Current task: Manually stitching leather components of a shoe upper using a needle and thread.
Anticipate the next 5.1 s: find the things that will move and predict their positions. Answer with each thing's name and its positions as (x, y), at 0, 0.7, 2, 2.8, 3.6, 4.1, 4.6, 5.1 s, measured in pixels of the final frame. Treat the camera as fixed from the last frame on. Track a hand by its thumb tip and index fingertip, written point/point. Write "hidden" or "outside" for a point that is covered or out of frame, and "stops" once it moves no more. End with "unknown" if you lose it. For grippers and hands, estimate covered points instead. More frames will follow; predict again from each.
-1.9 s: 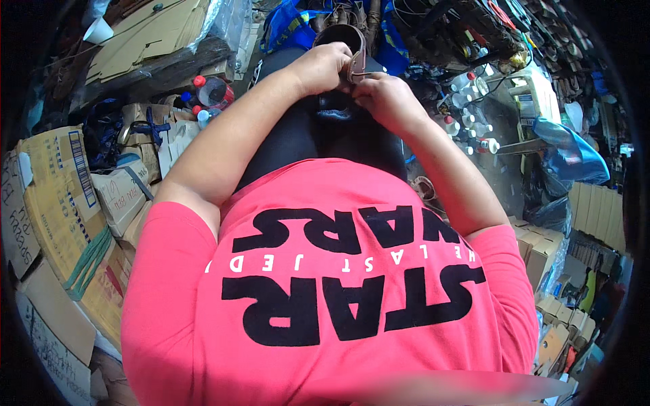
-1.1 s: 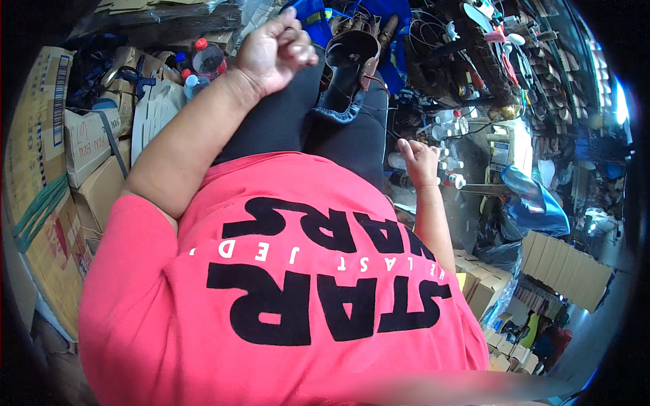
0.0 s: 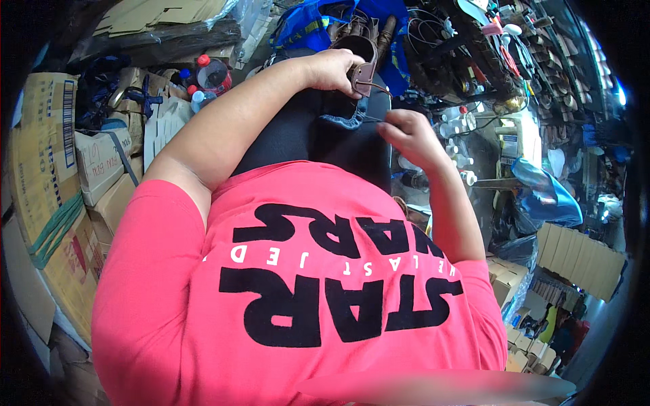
sewing needle with dark thread: (374, 120) (369, 107) (329, 95) (350, 105) (352, 101) (347, 101) (352, 104) (352, 104)
left hand: (358, 97)/(363, 77) (355, 99)/(364, 94) (280, 92)/(289, 87) (333, 99)/(340, 98) (336, 94)/(342, 95) (323, 95)/(329, 94) (333, 98)/(341, 98) (331, 99)/(338, 101)
right hand: (376, 125)/(385, 127) (378, 112)/(374, 105) (370, 128)/(362, 113) (375, 115)/(362, 107) stops

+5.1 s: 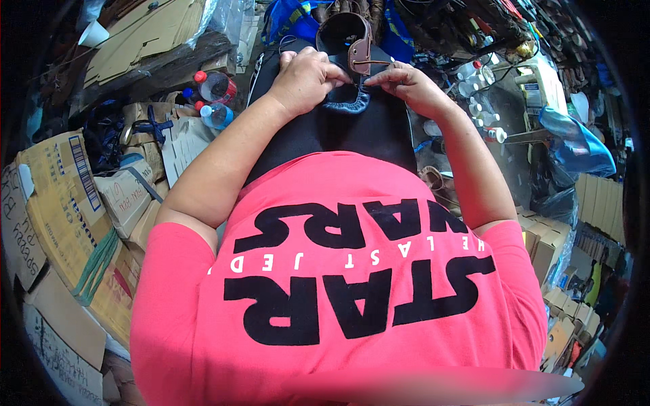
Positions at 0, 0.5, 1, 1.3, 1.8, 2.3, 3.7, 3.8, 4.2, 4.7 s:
sewing needle with dark thread: (359, 83) (358, 83) (354, 87) (354, 82) (359, 76) (355, 85) (358, 86) (357, 85) (361, 86) (382, 95)
left hand: (335, 83)/(343, 83) (338, 82)/(345, 80) (340, 90)/(340, 85) (332, 85)/(339, 80) (337, 77)/(343, 70) (339, 89)/(341, 83) (348, 87)/(345, 81) (348, 83)/(345, 79) (333, 82)/(332, 79) (338, 84)/(338, 81)
right hand: (393, 91)/(368, 84) (383, 89)/(366, 83) (380, 94)/(366, 83) (377, 91)/(366, 78) (379, 83)/(367, 76) (378, 96)/(367, 81) (367, 92)/(369, 83) (367, 91)/(370, 84) (372, 90)/(379, 88) (398, 104)/(402, 102)

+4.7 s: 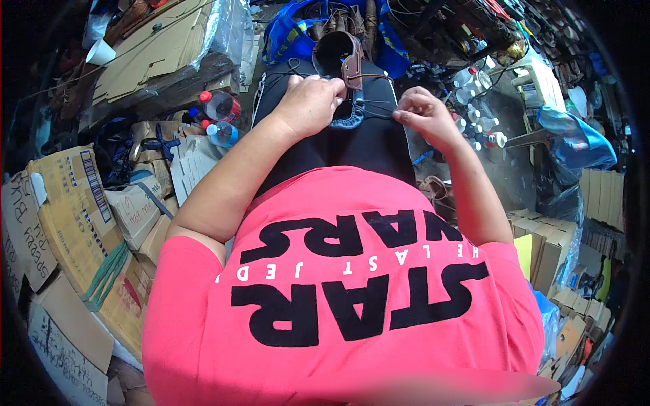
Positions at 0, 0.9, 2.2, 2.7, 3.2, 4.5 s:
sewing needle with dark thread: (378, 109) (365, 98) (375, 92) (368, 98) (363, 100) (398, 103)
left hand: (335, 100)/(335, 97) (309, 106)/(315, 103) (339, 95)/(339, 62) (354, 99)/(360, 85) (347, 100)/(361, 92) (278, 67)/(275, 89)
right hand: (393, 116)/(397, 114) (385, 102)/(385, 99) (394, 97)/(388, 88) (382, 96)/(377, 92) (378, 105)/(369, 99) (459, 89)/(443, 79)

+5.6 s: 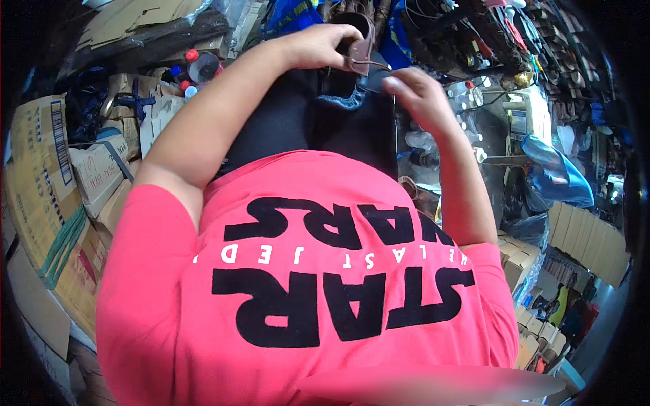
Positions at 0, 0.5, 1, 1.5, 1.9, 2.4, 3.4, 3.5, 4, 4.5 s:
sewing needle with dark thread: (374, 89) (390, 98) (371, 86) (372, 84) (373, 84) (370, 86) (349, 80) (354, 83) stops
left hand: (350, 67)/(361, 45) (357, 76)/(361, 65) (357, 77)/(366, 71) (362, 78)/(371, 73) (361, 79)/(370, 74) (362, 80)/(368, 73) (321, 78)/(332, 73) (328, 78)/(339, 74) stops
right hand: (391, 83)/(395, 81) (390, 109)/(402, 117) (385, 95)/(380, 87) (383, 93)/(380, 85) (383, 94)/(382, 89) (379, 94)/(377, 86) (381, 105)/(368, 89) (384, 101)/(367, 86) (385, 91)/(367, 85) (385, 95)/(367, 86)

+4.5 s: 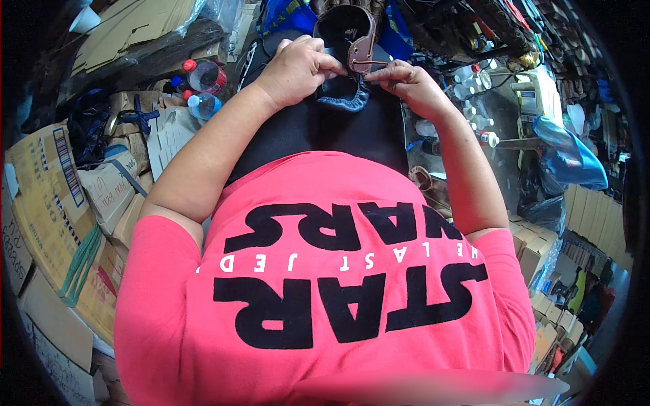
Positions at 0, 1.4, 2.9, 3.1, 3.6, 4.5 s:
sewing needle with dark thread: (356, 76) (354, 85) (379, 82) (386, 75) (386, 109) (354, 79)
left hand: (330, 73)/(338, 70) (345, 85)/(348, 75) (337, 84)/(334, 79) (344, 82)/(337, 79) (359, 93)/(347, 78) (331, 85)/(336, 83)
right hand: (388, 88)/(369, 79) (363, 90)/(366, 85) (396, 86)/(393, 76) (405, 86)/(394, 71) (407, 126)/(409, 120) (373, 88)/(369, 82)

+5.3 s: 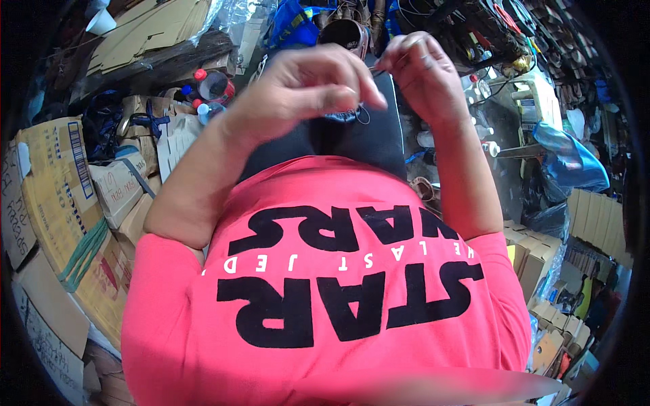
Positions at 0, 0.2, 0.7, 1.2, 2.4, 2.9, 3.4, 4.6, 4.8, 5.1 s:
brown leather shoe upper: (343, 39) (343, 39) (343, 39) (348, 69) stops
sewing needle with dark thread: (370, 91) (386, 114) (405, 108) (367, 88) hidden (374, 93) (374, 94) (386, 83) (363, 92) (378, 103)
left hand: (342, 98)/(344, 103) (288, 111)/(284, 110) (280, 82)/(285, 58) (351, 90)/(356, 75) (347, 85)/(352, 77) (299, 105)/(308, 93) (273, 59)/(266, 77) (346, 65)/(347, 42) (357, 83)/(358, 68) (356, 81)/(356, 71)
right hand: (419, 51)/(404, 50) (401, 120)/(404, 117) (428, 122)/(421, 109) (380, 92)/(376, 88) (371, 95)/(366, 92) (483, 88)/(462, 72) (397, 103)/(403, 106) (411, 83)/(412, 78) (366, 99)/(379, 96) (385, 112)/(397, 115)

